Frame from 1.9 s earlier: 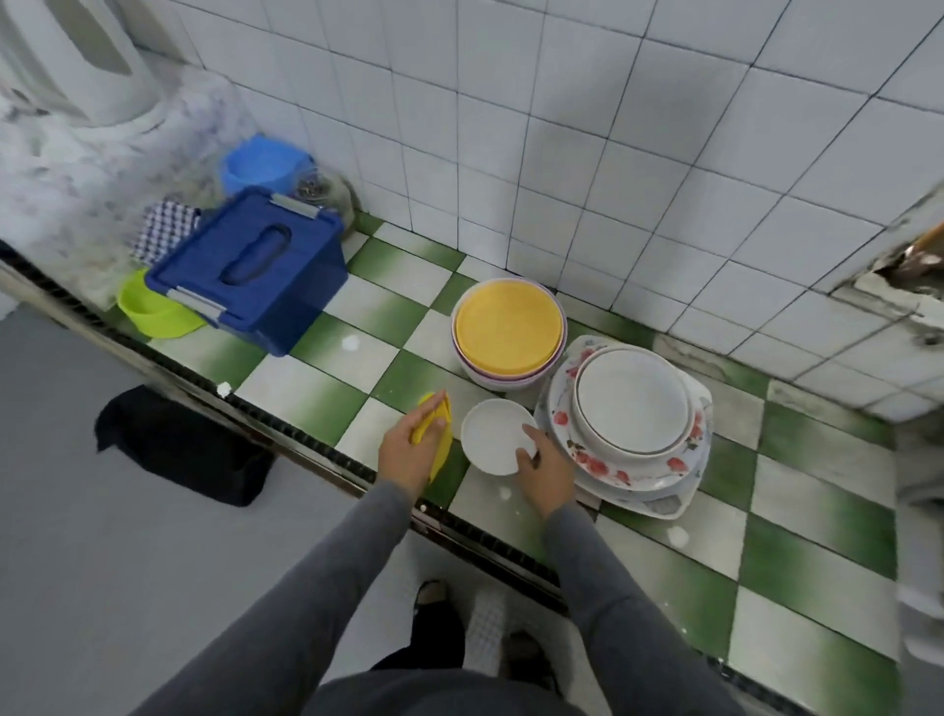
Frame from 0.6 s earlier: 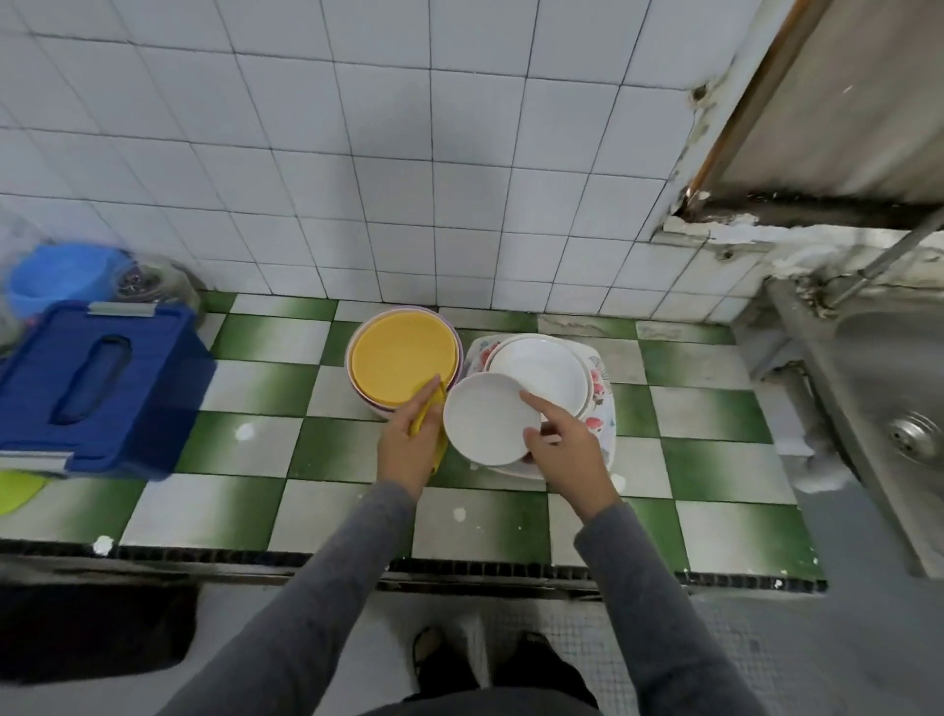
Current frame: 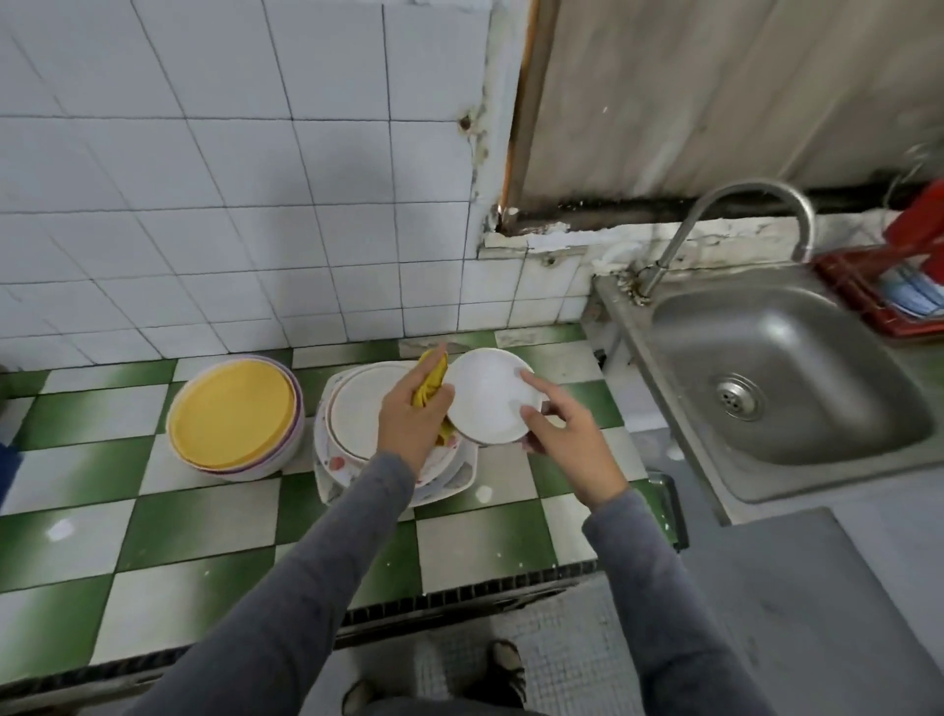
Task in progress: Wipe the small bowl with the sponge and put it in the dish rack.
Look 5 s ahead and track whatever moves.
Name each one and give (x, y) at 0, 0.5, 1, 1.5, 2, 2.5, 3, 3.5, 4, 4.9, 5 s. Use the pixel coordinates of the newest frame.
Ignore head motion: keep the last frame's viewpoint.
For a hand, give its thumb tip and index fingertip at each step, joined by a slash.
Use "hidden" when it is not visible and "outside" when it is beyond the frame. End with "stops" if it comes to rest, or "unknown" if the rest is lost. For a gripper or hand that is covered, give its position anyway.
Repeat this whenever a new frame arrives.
small white bowl with blue stripes: (488, 396) (709, 377) (847, 416) (858, 408) (864, 388) (823, 383) (621, 380) (418, 393) (305, 405) (330, 336) (326, 335)
yellow sponge cloth: (434, 390) (647, 367) (751, 386) (768, 382) (751, 375) (710, 372) (565, 358) (407, 359) (331, 389) (346, 335) (343, 330)
left hand: (449, 379)/(440, 345) (673, 355)/(662, 318) (774, 378)/(772, 342) (790, 372)/(790, 334) (773, 367)/(773, 329) (727, 364)/(725, 327) (581, 350)/(574, 313) (414, 389)/(418, 333) (336, 420)/(338, 373) (351, 369)/(361, 330) (347, 365)/(353, 325)
right hand: (525, 405)/(520, 372) (723, 395)/(743, 360) (849, 415)/(875, 386) (850, 416)/(870, 375) (821, 411)/(839, 363) (795, 398)/(820, 350) (642, 381)/(655, 346) (429, 383)/(438, 338) (339, 405)/(344, 355) (364, 338)/(366, 292) (356, 335)/(356, 291)

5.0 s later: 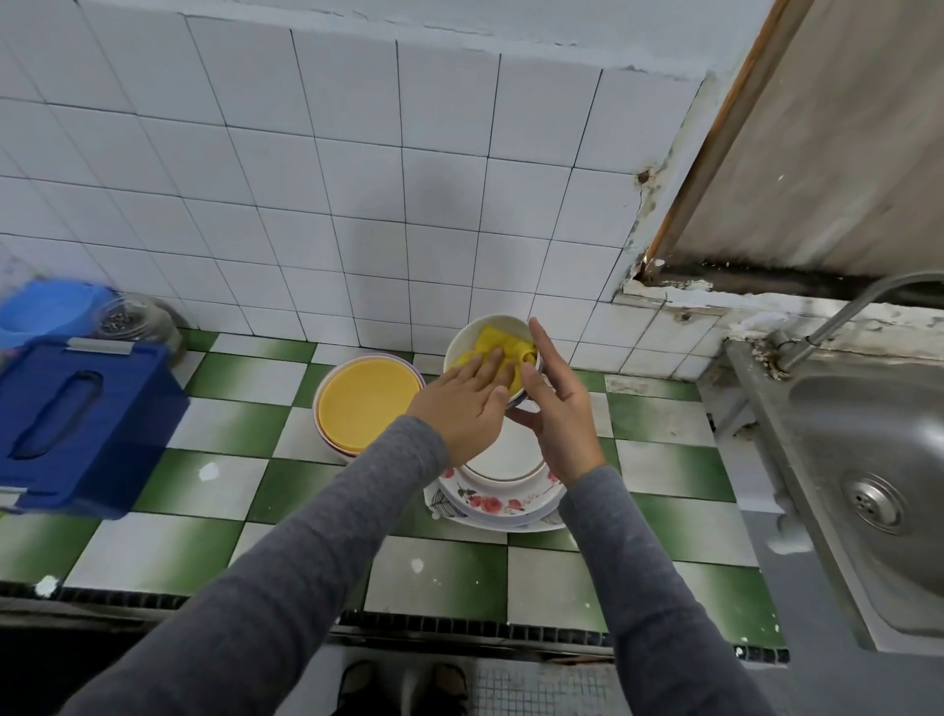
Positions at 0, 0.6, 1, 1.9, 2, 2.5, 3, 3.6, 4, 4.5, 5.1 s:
small white bowl with blue stripes: (493, 356) (456, 322) (429, 315) (428, 318) (429, 322) (430, 330) (426, 327) (417, 321) (425, 336) stops
yellow sponge cloth: (501, 353) (470, 329) (460, 322) (444, 353) (443, 358) (443, 356) (437, 330) (437, 331) (439, 364) (435, 348) (386, 309)
left hand: (502, 387)/(509, 350) (465, 357)/(455, 308) (437, 331)/(454, 300) (441, 371)/(463, 345) (432, 374)/(454, 353) (433, 373)/(433, 373) (428, 345)/(421, 288) (423, 346)/(440, 300) (447, 386)/(452, 351) (446, 372)/(463, 319) (387, 300)/(397, 277)
right hand: (520, 361)/(528, 321) (485, 337)/(493, 298) (461, 328)/(468, 283) (461, 331)/(470, 289) (459, 333)/(466, 292) (460, 334)/(462, 299) (446, 329)/(447, 296) (448, 327)/(445, 292) (461, 336)/(462, 306) (468, 314)/(454, 302) (465, 320)/(466, 300)

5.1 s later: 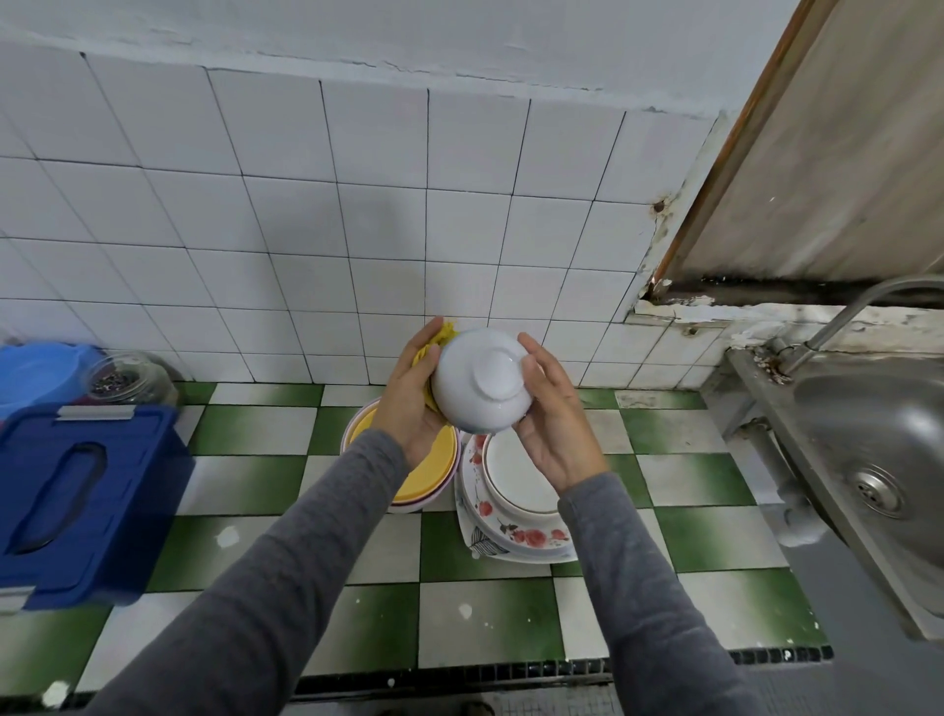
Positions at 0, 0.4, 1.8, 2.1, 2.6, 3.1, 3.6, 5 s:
small white bowl with blue stripes: (482, 381) (487, 371) (460, 353) (463, 353) (461, 360) (467, 312) stops
yellow sponge cloth: (435, 354) (412, 355) (444, 319) (446, 329) (452, 326) (405, 311) (457, 298) (432, 314)
left hand: (436, 346)/(444, 321) (406, 348)/(384, 312) (435, 306)/(422, 278) (423, 322)/(442, 287) (439, 321)/(445, 281) (377, 295)/(386, 259) (447, 304)/(446, 250) (441, 327)/(427, 273)
right hand: (524, 361)/(516, 339) (528, 356)/(521, 329) (484, 338)/(476, 300) (488, 338)/(479, 303) (486, 334)/(475, 301) (519, 311)/(514, 277) (491, 305)/(491, 270) (500, 309)/(504, 283)

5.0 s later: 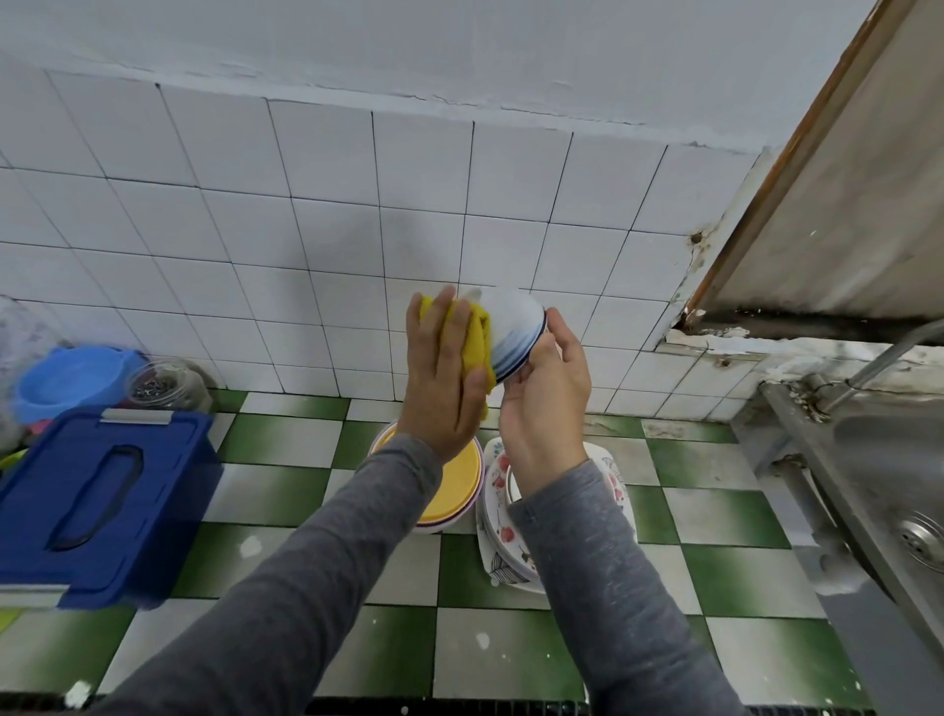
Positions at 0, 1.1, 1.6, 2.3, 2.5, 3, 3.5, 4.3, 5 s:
small white bowl with blue stripes: (501, 332) (514, 359) (517, 366) (494, 389) (495, 404) (635, 480) outside outside outside
yellow sponge cloth: (470, 340) (463, 341) (468, 349) (451, 367) (448, 375) (553, 445) outside outside outside
left hand: (478, 353)/(467, 299) (456, 328)/(459, 286) (467, 334)/(457, 295) (449, 344)/(445, 311) (448, 355)/(443, 321) (565, 425)/(576, 390) outside outside outside
right hand: (537, 336)/(541, 311) (557, 367)/(557, 333) (548, 355)/(561, 324) (464, 433)/(507, 339) (463, 446)/(512, 361) (593, 507)/(671, 449) outside outside outside

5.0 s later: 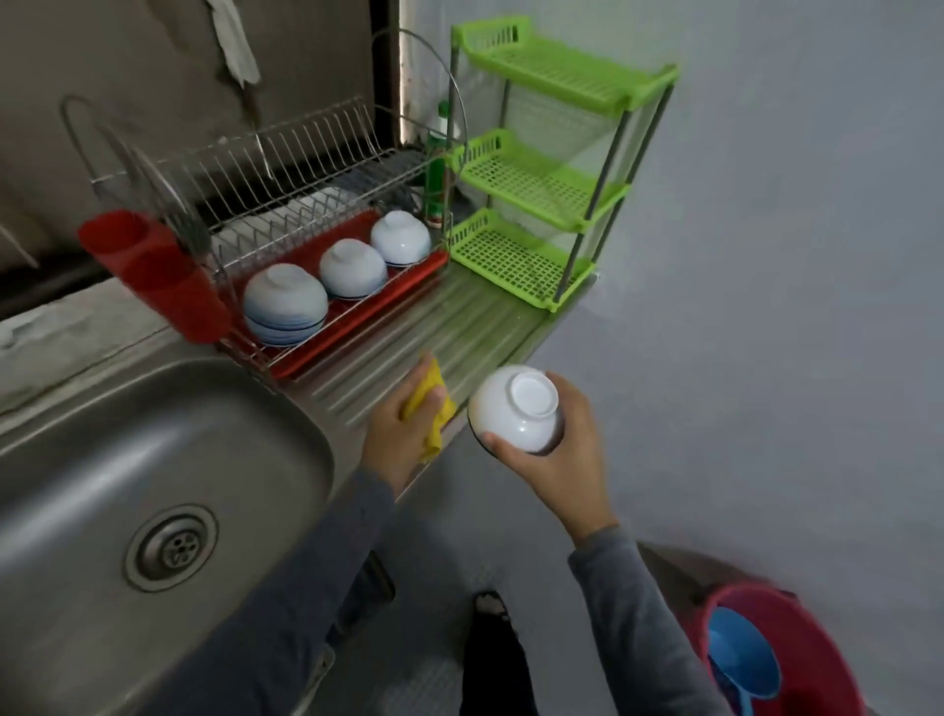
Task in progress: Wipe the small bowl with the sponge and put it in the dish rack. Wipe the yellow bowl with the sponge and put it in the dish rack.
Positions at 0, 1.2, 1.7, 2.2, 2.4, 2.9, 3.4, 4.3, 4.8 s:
small white bowl with blue stripes: (515, 410) (388, 254) (352, 258) (359, 255) (359, 255) (359, 255) hidden hidden hidden
yellow sponge cloth: (432, 406) (350, 307) (347, 298) (355, 324) (348, 369) (251, 655) outside hidden hidden
left hand: (442, 385)/(430, 350) (348, 291)/(319, 269) (342, 283)/(314, 259) (345, 308)/(313, 286) (335, 353)/(294, 344) (225, 639)/(146, 680) outside unknown
right hand: (485, 438)/(536, 378) (376, 274)/(391, 229) (344, 281)/(353, 238) (367, 289)/(358, 277) (356, 337)/(344, 329) (258, 551)/(247, 538) outside unknown

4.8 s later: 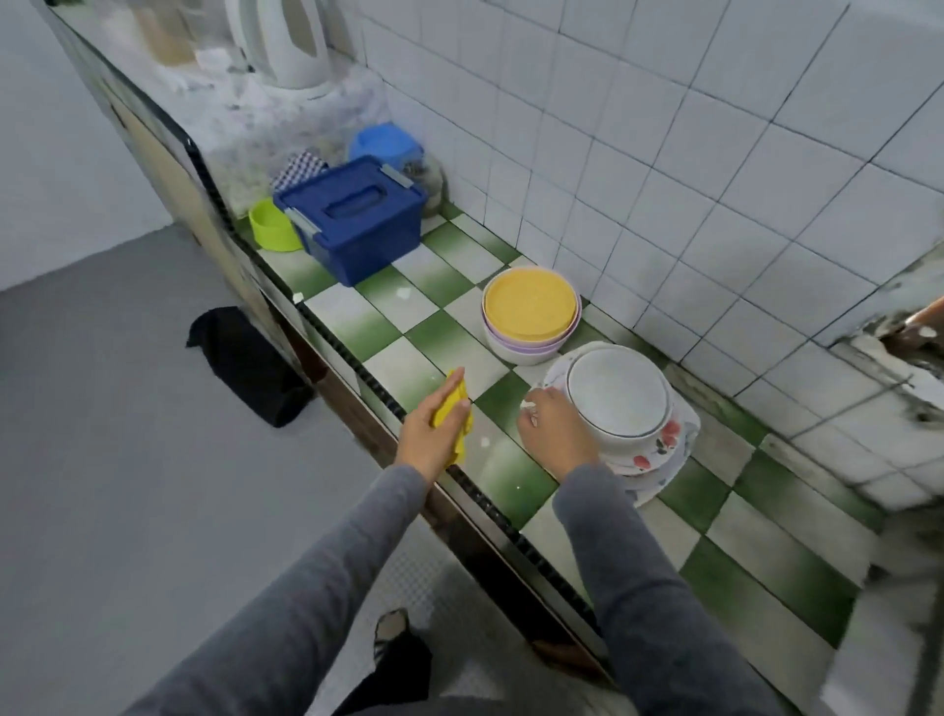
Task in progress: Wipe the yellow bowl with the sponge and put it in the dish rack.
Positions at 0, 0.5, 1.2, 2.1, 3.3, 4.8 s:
yellow sponge cloth: (456, 416) (454, 328) (461, 290) (454, 284) (453, 282) (446, 284)
yellow bowl nested in a stack of plastic bowls: (529, 307) (529, 307) (528, 308) (506, 341) (506, 340) (500, 334)
left hand: (467, 401)/(462, 369) (464, 308)/(463, 284) (472, 273)/(474, 254) (465, 273)/(476, 256) (464, 268)/(470, 250) (458, 269)/(464, 253)
right hand: (526, 411)/(526, 406) (533, 341)/(549, 330) (534, 328)/(561, 319) (528, 362)/(553, 345) (553, 339)/(557, 324) (474, 369)/(550, 323)

